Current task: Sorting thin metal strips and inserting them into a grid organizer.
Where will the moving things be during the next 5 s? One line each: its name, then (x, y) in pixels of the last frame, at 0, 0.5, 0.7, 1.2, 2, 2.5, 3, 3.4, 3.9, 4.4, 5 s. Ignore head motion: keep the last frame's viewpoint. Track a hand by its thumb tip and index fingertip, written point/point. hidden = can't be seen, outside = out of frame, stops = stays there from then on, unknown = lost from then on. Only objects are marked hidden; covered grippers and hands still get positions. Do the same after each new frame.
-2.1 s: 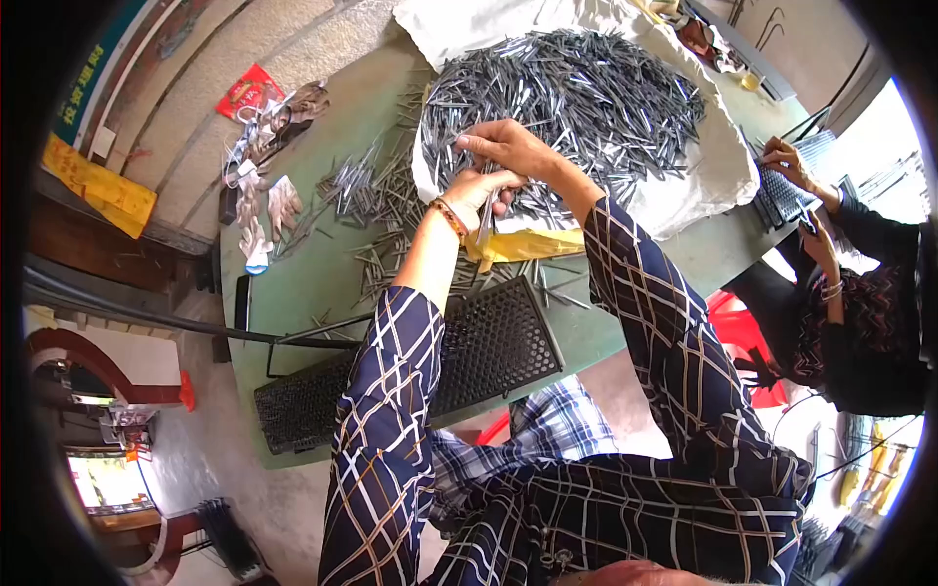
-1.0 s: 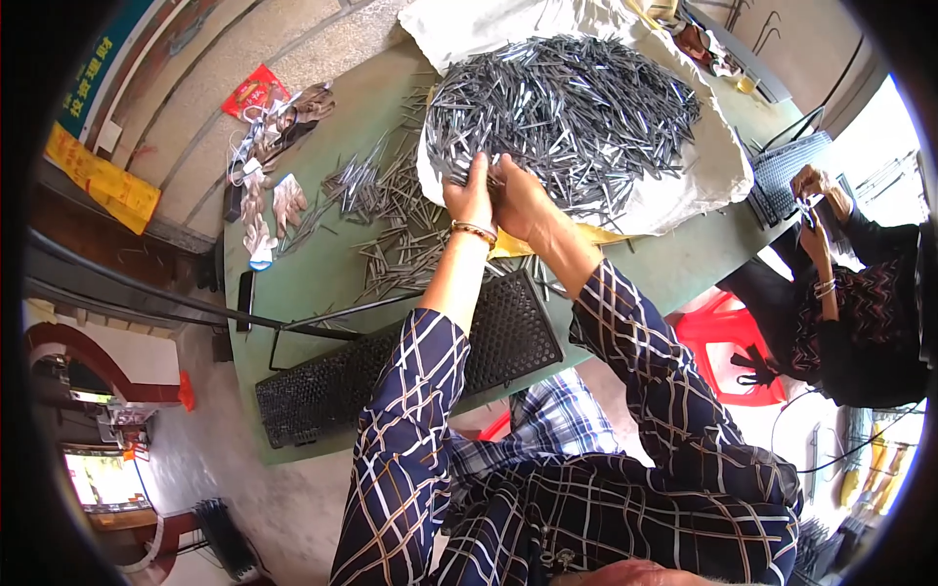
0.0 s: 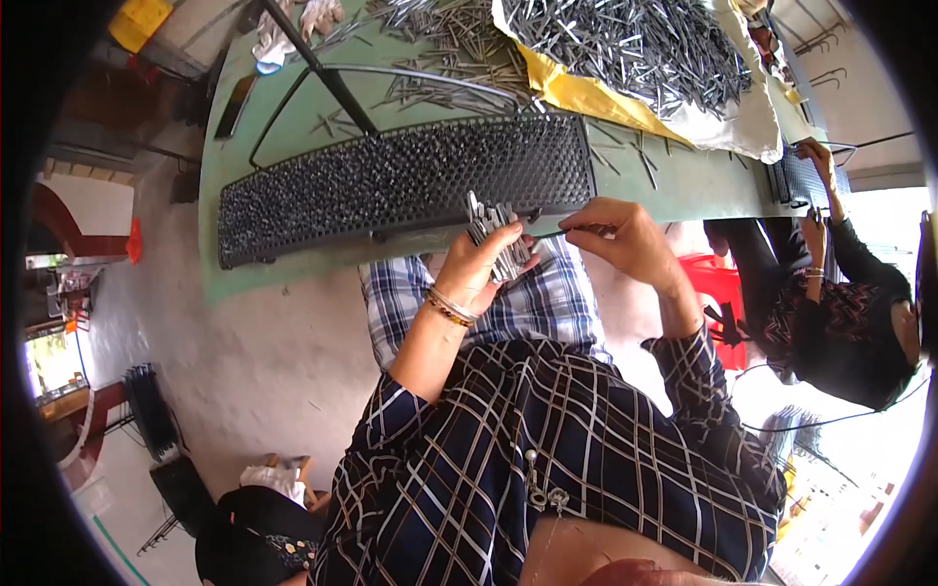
bundle of thin metal strips: (495, 234) (501, 256) (503, 249) (509, 231) (508, 234) (503, 233) (505, 233) (498, 226) (508, 231) stops
thin metal strip: (548, 234) (527, 259) (538, 257) (541, 108) (541, 111) (540, 110) (536, 110) hidden hidden hidden hidden
thin metal strip: hidden hidden hidden hidden hidden hidden hidden hidden hidden (570, 118) (546, 108)
left hand: (515, 227)/(517, 224) (525, 259)/(531, 249) (528, 252)/(532, 243) (530, 235)/(533, 234) (531, 238)/(534, 229) (528, 236)/(530, 224) (530, 238)/(532, 228) (522, 225)/(524, 215) (527, 229)/(537, 225) (540, 230)/(541, 225) (537, 234)/(539, 227)
right hand: (576, 237)/(569, 225) (528, 246)/(525, 243) (534, 233)/(531, 234) (559, 123)/(562, 109) (557, 136)/(554, 125) (556, 134)/(553, 122) (548, 134)/(544, 121) (556, 213)/(541, 195) (560, 260)/(539, 250) (582, 126)/(582, 118) (566, 119)/(567, 110)

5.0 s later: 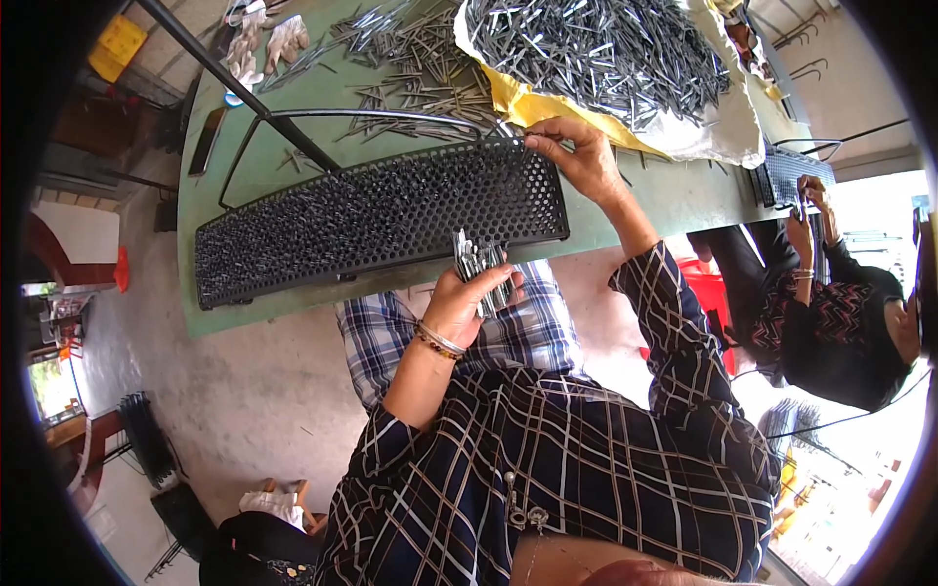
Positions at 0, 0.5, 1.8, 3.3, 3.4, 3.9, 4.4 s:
thin metal strip: hidden hidden hidden (524, 249) (525, 250) (552, 144) (545, 140)
right hand: (531, 145)/(532, 134) (535, 144)/(533, 136) (530, 160)/(530, 148) (529, 241)/(526, 234) (531, 242)/(527, 237) (562, 148)/(562, 136) (552, 149)/(552, 136)

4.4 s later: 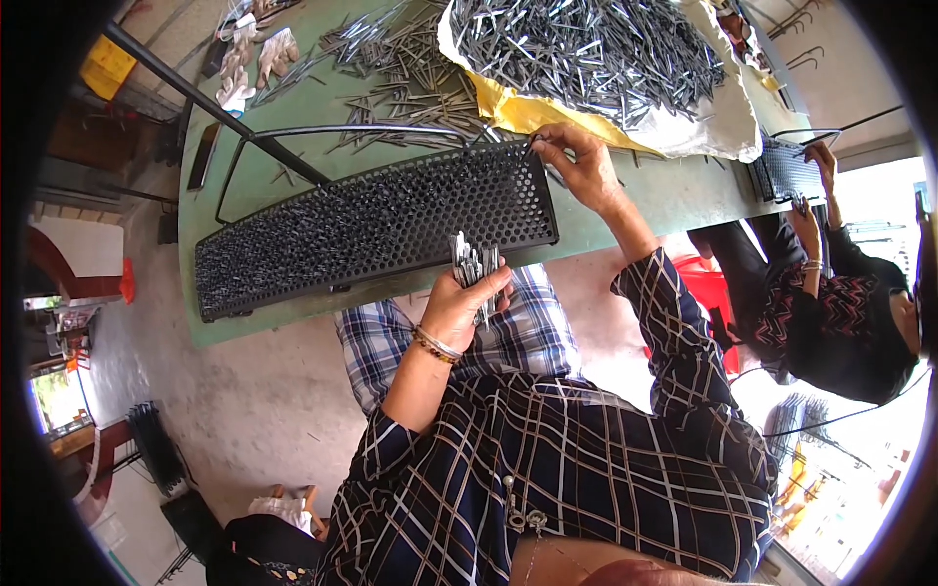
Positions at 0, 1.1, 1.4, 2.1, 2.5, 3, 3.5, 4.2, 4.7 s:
thin metal strip: hidden (482, 254) (499, 240) (489, 140) (491, 145) hidden hidden hidden hidden
left hand: (504, 272)/(504, 268) (497, 274)/(498, 265) (484, 266)/(489, 259) (487, 273)/(490, 265) (489, 275)/(492, 267) (483, 267)/(486, 263) (481, 271)/(489, 265) (486, 269)/(492, 265) (491, 270)/(499, 266)
right hand: (539, 152)/(539, 139) (492, 249)/(490, 247) (505, 213)/(500, 206) (504, 159)/(504, 144) (502, 172)/(502, 159) (483, 239)/(484, 229) (482, 174)/(479, 159) (490, 246)/(489, 246) (505, 163)/(502, 152)

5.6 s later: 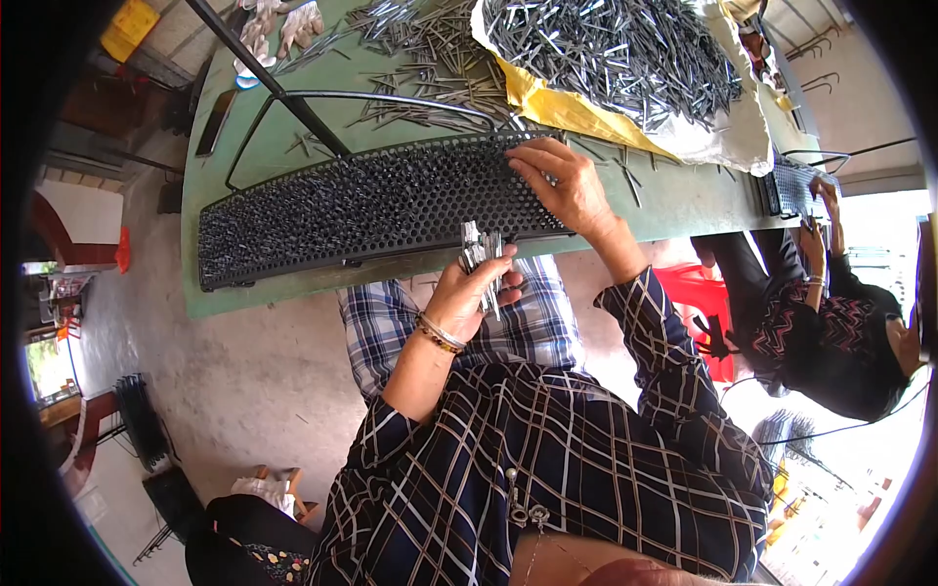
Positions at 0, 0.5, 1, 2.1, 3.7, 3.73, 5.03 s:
thin metal strip: hidden hidden (514, 235) (519, 132) hidden hidden hidden
right hand: (522, 170)/(515, 156) (525, 176)/(524, 166) (519, 220)/(517, 225) (532, 161)/(530, 149) (534, 164)/(533, 153) (533, 166)/(532, 154) (551, 142)/(553, 133)

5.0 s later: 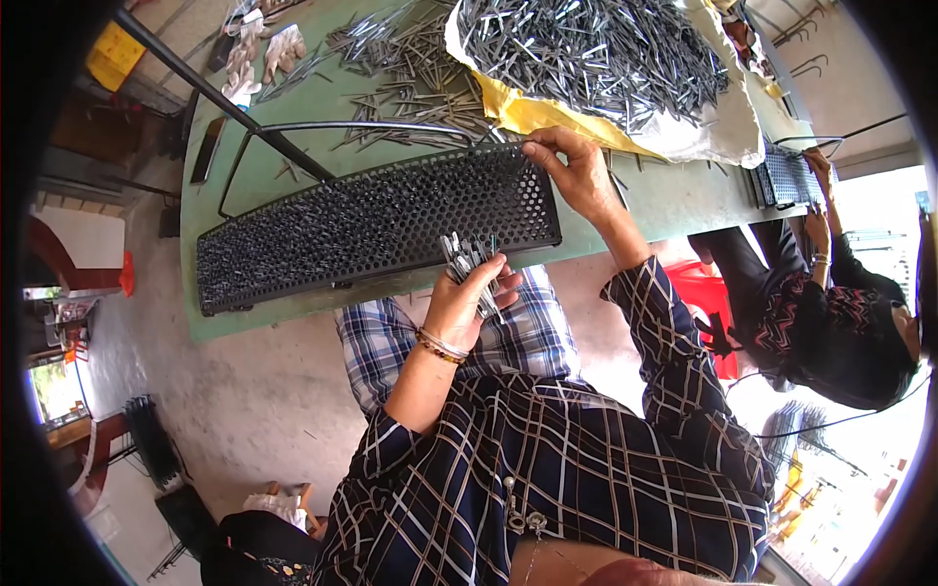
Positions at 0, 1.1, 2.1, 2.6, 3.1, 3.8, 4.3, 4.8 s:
right hand: (529, 153)/(531, 144) (528, 157)/(528, 149) (532, 167)/(529, 153) (530, 164)/(532, 156) (525, 171)/(531, 155) (524, 170)/(517, 161) (513, 180)/(511, 164) (497, 233)/(494, 233)

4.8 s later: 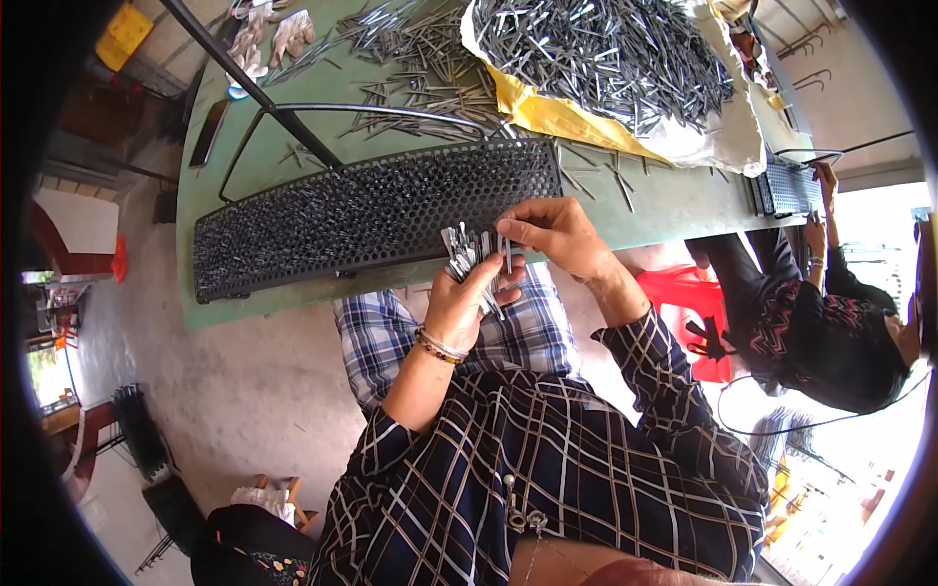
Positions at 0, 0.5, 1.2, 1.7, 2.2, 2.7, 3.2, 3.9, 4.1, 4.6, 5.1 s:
thin metal strip: (509, 253) (543, 154) hidden hidden hidden hidden hidden hidden hidden hidden hidden
few thin metal strips: hidden hidden hidden hidden hidden (501, 250) (511, 253) (532, 205) (529, 209) (546, 154) (542, 156)
right hand: (507, 228)/(503, 228) (553, 154)/(553, 147) (539, 175)/(538, 158) (548, 168)/(551, 160) (515, 216)/(519, 203) (510, 243)/(507, 240) (518, 230)/(513, 232) (547, 175)/(541, 176) (540, 182)/(533, 182) (553, 159)/(552, 150) (548, 166)/(549, 156)

